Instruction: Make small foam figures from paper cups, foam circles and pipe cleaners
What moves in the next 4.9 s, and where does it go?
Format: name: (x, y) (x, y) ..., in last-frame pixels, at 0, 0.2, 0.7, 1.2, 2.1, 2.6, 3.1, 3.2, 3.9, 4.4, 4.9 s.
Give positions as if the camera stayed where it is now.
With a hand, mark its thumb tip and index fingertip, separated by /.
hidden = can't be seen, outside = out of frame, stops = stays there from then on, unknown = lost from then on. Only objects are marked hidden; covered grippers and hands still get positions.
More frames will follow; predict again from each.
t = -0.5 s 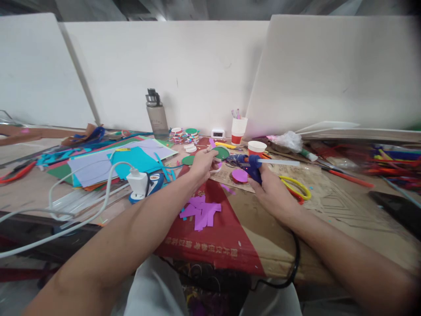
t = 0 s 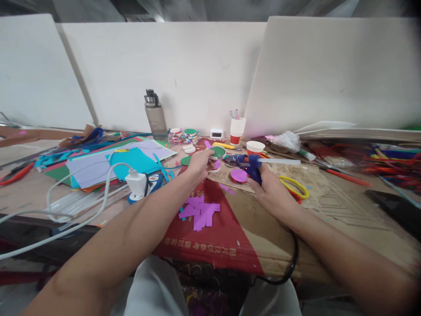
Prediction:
blue hot glue gun: (250, 163) (260, 154) (318, 153) (317, 176) (321, 180) stops
paper cup with green foam top: (218, 154) (218, 154) (221, 154) (218, 148) (221, 149) (229, 156) (231, 156) (231, 156) (229, 157) (232, 159) (224, 151)
small purple foam strip: (226, 189) (226, 189) (226, 189) (226, 189) (223, 191) (234, 162) (235, 164) (236, 164) (234, 169) (235, 171) (229, 165)
left hand: (215, 153)/(213, 155) (217, 152)/(215, 153) (220, 152)/(217, 152) (216, 146)/(212, 147) (222, 147)/(216, 149) (231, 155)/(227, 154) (237, 156)/(229, 152) (238, 158)/(229, 152) (234, 163)/(228, 157) (236, 164)/(232, 158) (229, 159)/(226, 153)
right hand: (249, 179)/(247, 168) (254, 172)/(253, 158) (305, 166)/(306, 165) (315, 177)/(326, 177) (228, 192)/(230, 194) (236, 164)/(244, 163) (236, 164)/(244, 163) (236, 165)/(244, 163) (234, 161)/(237, 167) (232, 169)/(235, 168) unknown

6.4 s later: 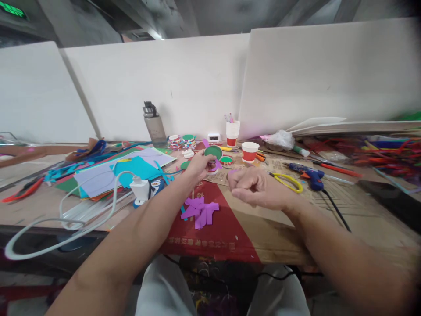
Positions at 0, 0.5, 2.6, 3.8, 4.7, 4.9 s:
blue hot glue gun: (312, 175) (312, 175) hidden (257, 147) stops
paper cup with green foam top: (212, 154) (216, 156) (218, 154) (227, 157) (224, 155) (223, 153)
small purple foam strip: (218, 164) (220, 165) (222, 163) (230, 164) (228, 162) (227, 161)
left hand: (218, 159)/(212, 154) (218, 158)/(213, 155) (216, 158)/(210, 154) (227, 157)/(227, 157) (226, 155)/(223, 154) (224, 155)/(222, 153)
right hand: (230, 195)/(258, 205) (229, 222)/(252, 219) unknown

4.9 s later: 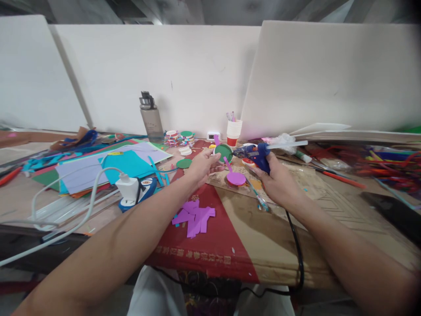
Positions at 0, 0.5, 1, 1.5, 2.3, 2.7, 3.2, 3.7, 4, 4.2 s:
left hand: (224, 155)/(222, 154) (228, 157)/(227, 155) (229, 158)/(228, 155) (225, 155)/(223, 152) (227, 156)/(225, 153) (227, 156)/(224, 150) (227, 157)/(225, 151) (229, 158)/(228, 152) (232, 161)/(232, 154) (232, 161)/(232, 156)

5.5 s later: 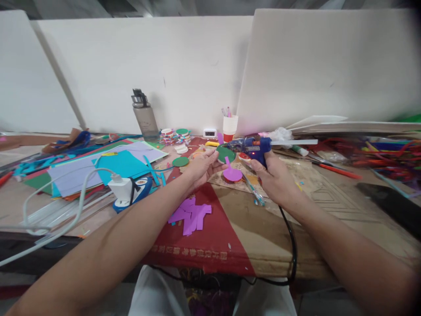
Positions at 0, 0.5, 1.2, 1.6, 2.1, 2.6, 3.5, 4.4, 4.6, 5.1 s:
blue hot glue gun: (257, 146) (254, 149) (248, 154) (251, 151) (250, 152) (250, 153) (250, 153) (254, 149) (253, 149) (308, 151)
paper cup with green foam top: (225, 155) (229, 157) (226, 151) (227, 154) (226, 152) (224, 150) (225, 152) (228, 157) (229, 157) (220, 148)
left hand: (222, 151)/(222, 153) (225, 154)/(224, 156) (221, 149)/(218, 154) (221, 150)/(221, 154) (220, 150)/(222, 152) (219, 148)/(222, 148) (221, 151)/(226, 151) (225, 154)/(229, 153) (225, 154)/(228, 155) (213, 145)/(214, 149)
right hand: (251, 161)/(247, 151) (250, 162)/(246, 159) (246, 166)/(242, 157) (248, 164)/(244, 157) (247, 165)/(243, 158) (247, 166)/(244, 159) (248, 165)/(245, 159) (252, 161)/(248, 159) (251, 161)/(248, 156) (303, 157)/(298, 163)

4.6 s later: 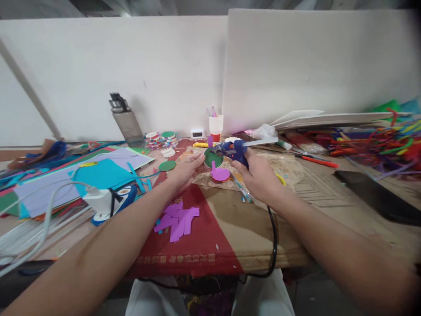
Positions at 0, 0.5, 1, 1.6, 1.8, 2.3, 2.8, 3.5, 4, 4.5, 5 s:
blue hot glue gun: (236, 148) (289, 146) (293, 155) (300, 168) stops
paper cup with green foam top: (214, 158) (205, 150) (202, 148) (199, 146) (200, 145) (208, 149) (211, 149) (212, 151) (215, 164) (212, 160) (210, 154)
small purple foam strip: (214, 166) (209, 159) (207, 158) (205, 157) (204, 156) hidden hidden hidden (221, 177) hidden hidden
purple foam circle: (220, 174) (220, 174) (220, 174) (217, 174) (220, 159) (219, 152) (218, 152) (219, 152) (219, 161) (220, 159) (218, 155)
left hand: (209, 155)/(213, 156) (198, 148)/(199, 151) (196, 146)/(197, 148) (194, 145)/(196, 147) (195, 145)/(197, 145) (208, 151)/(213, 143) (211, 153)/(214, 140) (212, 154)/(216, 146) (213, 160)/(218, 159) (212, 158)/(215, 155) (212, 157)/(215, 146)
right hand: (235, 161)/(232, 156) (284, 153)/(281, 158) unknown

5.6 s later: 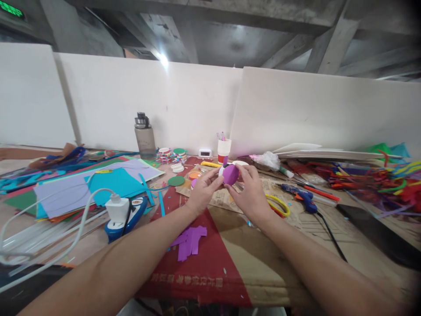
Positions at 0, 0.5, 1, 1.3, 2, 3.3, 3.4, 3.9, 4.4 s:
small purple foam strip: hidden (232, 191) (235, 198) (234, 201) (229, 202) (220, 201) (218, 201) (224, 212) (224, 215)
purple foam circle: (230, 175) (226, 175) (230, 181) (229, 184) (228, 185) (225, 187) (225, 187) (230, 198) (231, 200)
left hand: (227, 178)/(227, 168) (222, 175)/(224, 173) (229, 180)/(231, 180) (232, 182)/(231, 185) (233, 183)/(231, 184) (232, 186)/(228, 181) (232, 185)/(229, 181) (239, 194)/(232, 190) (238, 191)/(231, 191)
right hand: (228, 183)/(232, 164) (238, 170)/(234, 176) (232, 179)/(237, 186) (231, 179)/(235, 187) (231, 178)/(232, 185) (228, 183)/(226, 185) (229, 182)/(229, 189) (232, 181)/(235, 188) (231, 183)/(235, 189)

